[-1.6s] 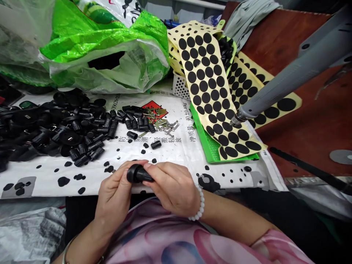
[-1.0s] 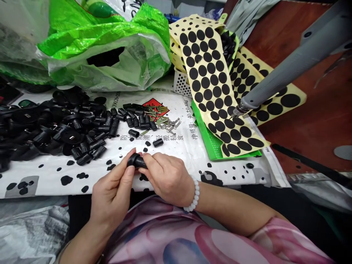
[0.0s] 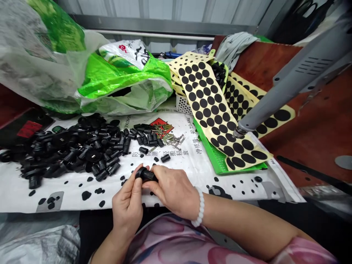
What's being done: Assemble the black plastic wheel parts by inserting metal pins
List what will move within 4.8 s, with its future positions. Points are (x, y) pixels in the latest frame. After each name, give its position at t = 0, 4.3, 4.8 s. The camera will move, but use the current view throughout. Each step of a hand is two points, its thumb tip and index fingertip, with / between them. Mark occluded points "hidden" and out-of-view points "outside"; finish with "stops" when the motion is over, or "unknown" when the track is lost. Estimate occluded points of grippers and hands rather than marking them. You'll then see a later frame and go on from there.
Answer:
handful of black plastic discs: hidden (130, 111) (154, 120)
left hand: (141, 178)/(141, 165) (78, 184)/(72, 173) unknown
right hand: (144, 181)/(150, 177) (134, 107)/(137, 107) (164, 116)/(164, 117)

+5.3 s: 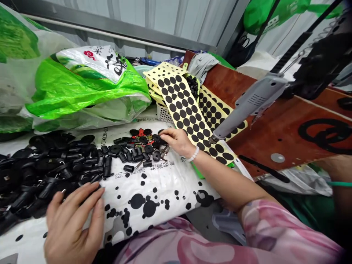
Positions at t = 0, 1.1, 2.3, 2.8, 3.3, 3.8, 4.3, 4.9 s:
black plastic wheel disc: hidden (127, 182) (140, 197) (142, 197) (147, 193) (164, 175) (166, 174) (160, 167)
metal pin: hidden (167, 160) (145, 194) (144, 194) (150, 191) (158, 176) (160, 175) (154, 168)
black plastic cylinder: hidden (130, 168) (130, 168) (130, 168) (130, 168) (130, 169) (132, 169) (136, 171)
left hand: (110, 200)/(112, 187) (130, 184)/(128, 171) (141, 209)/(139, 185) (146, 207)/(143, 186) (142, 206)/(137, 180) (129, 171)/(130, 164) (141, 159)/(139, 156) (142, 174)/(140, 166)
right hand: (161, 137)/(157, 137) (170, 159)/(169, 161) (150, 192)/(147, 195) (145, 198)/(148, 199) (151, 191)/(151, 192) (167, 175)/(167, 175) (169, 174)/(169, 174) (164, 169)/(163, 168)

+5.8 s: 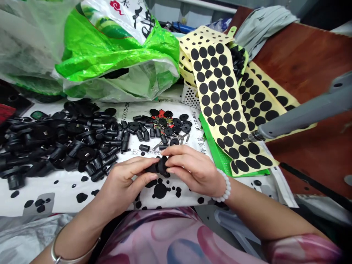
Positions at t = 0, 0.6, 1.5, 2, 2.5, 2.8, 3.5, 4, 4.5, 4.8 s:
black plastic wheel disc: (164, 166) (163, 175) (160, 178) (156, 179) (157, 172) (159, 171) (165, 178) (164, 173) (162, 175) (164, 171)
metal pin: hidden hidden (164, 178) hidden hidden hidden hidden hidden hidden (168, 168)
black plastic cylinder: (153, 168) (150, 175) (150, 179) (146, 186) (147, 177) (150, 177) (157, 179) (156, 174) (154, 178) (156, 174)
left hand: (155, 174)/(160, 163) (155, 178)/(163, 173) (152, 182)/(159, 174) (150, 186)/(153, 198) (152, 179)/(157, 176) (154, 180)/(159, 178) (158, 183)/(164, 180) (157, 179)/(161, 169) (157, 180)/(161, 179) (159, 177)/(162, 168)
right hand: (171, 169)/(166, 168) (169, 183)/(156, 167) (160, 194)/(155, 170) (160, 190)/(149, 173) (159, 182)/(151, 167) (161, 184)/(154, 167) (167, 195)/(158, 169) (164, 185)/(160, 166) (162, 185)/(156, 166) (164, 176)/(159, 164)

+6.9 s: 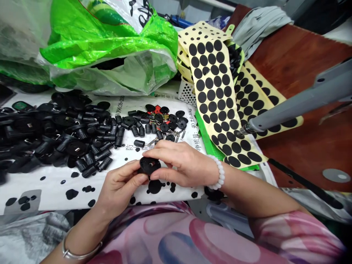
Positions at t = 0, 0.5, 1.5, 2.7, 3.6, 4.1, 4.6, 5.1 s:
black plastic wheel disc: (150, 166) (147, 169) (146, 170) (159, 172) (163, 171) (161, 172) (161, 164) (165, 165)
metal pin: (151, 165) (150, 168) hidden (163, 169) (168, 168) (164, 169) (171, 159) (175, 151)
black plastic cylinder: (141, 171) (140, 171) hidden (151, 173) (154, 172) (153, 177) (154, 168) (155, 166)
left hand: (147, 173)/(152, 165) (140, 174)/(147, 164) (139, 174)/(145, 167) (147, 178)/(157, 167) (152, 178)/(161, 165) (155, 182)/(162, 179) (153, 173)/(157, 162) (151, 170)/(156, 160)
right hand: (149, 178)/(143, 160) (151, 184)/(147, 160) (152, 171)/(151, 168) (164, 169)/(165, 173) (168, 169)/(168, 172) (166, 170)/(165, 173) (164, 161)/(163, 165) (168, 178)/(162, 156)

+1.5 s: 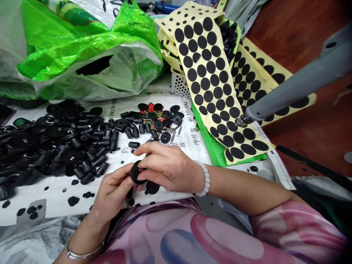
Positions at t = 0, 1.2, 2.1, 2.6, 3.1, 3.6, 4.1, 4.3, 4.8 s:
black plastic wheel disc: (137, 173) (151, 174) (155, 172) (154, 173) (154, 165) (158, 166) (179, 139) (181, 142) (189, 144)
metal pin: hidden (150, 172) (153, 172) (150, 174) (160, 160) (167, 150) (173, 142) (177, 147) hidden
black plastic cylinder: hidden (141, 177) (143, 176) (144, 180) (145, 170) (146, 168) (145, 159) (148, 159) (152, 159)
left hand: (134, 177)/(141, 169) (139, 182)/(148, 169) (144, 181)/(150, 167) (147, 185)/(155, 180) (146, 175)/(150, 164) (145, 172)/(150, 161) (146, 165)/(148, 155) (148, 164)/(149, 153) (154, 163)/(153, 154)
right hand: (138, 175)/(141, 171) (153, 172)/(153, 176) (157, 172)/(156, 174) (154, 172)/(153, 176) (153, 163)/(152, 167) (157, 180)/(146, 159) (178, 145)/(172, 137) (180, 145)/(175, 140) (183, 145)/(181, 137)

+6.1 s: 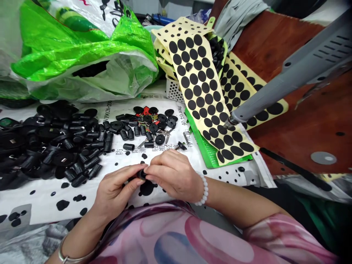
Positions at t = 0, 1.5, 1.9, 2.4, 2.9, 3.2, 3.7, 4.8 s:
black plastic wheel disc: (181, 146) (181, 146) (181, 146) (181, 147) (171, 153) (164, 157) (149, 165) (140, 172)
metal pin: (178, 148) (178, 148) (178, 148) (176, 150) (155, 171) (152, 176) hidden (142, 171)
black plastic cylinder: (141, 175) (146, 189) (147, 172) (146, 170) (147, 172) (145, 174) (140, 172) (134, 178)
thin black sleeve: (145, 174) (149, 186) (151, 170) (148, 168) (152, 172) (151, 172) hidden hidden
left hand: (142, 178)/(148, 168) (147, 190)/(155, 189) (145, 177)/(151, 171) (146, 174)/(147, 166) (147, 178)/(150, 170) (146, 179)/(148, 168) (143, 176)/(146, 166) (138, 178)/(141, 167)
right hand: (149, 174)/(145, 174) (148, 191)/(156, 187) (157, 164)/(156, 160) (178, 148)/(175, 143) (155, 172)/(153, 158) (152, 177)/(150, 163) (144, 182)/(141, 167) (138, 194)/(138, 160)

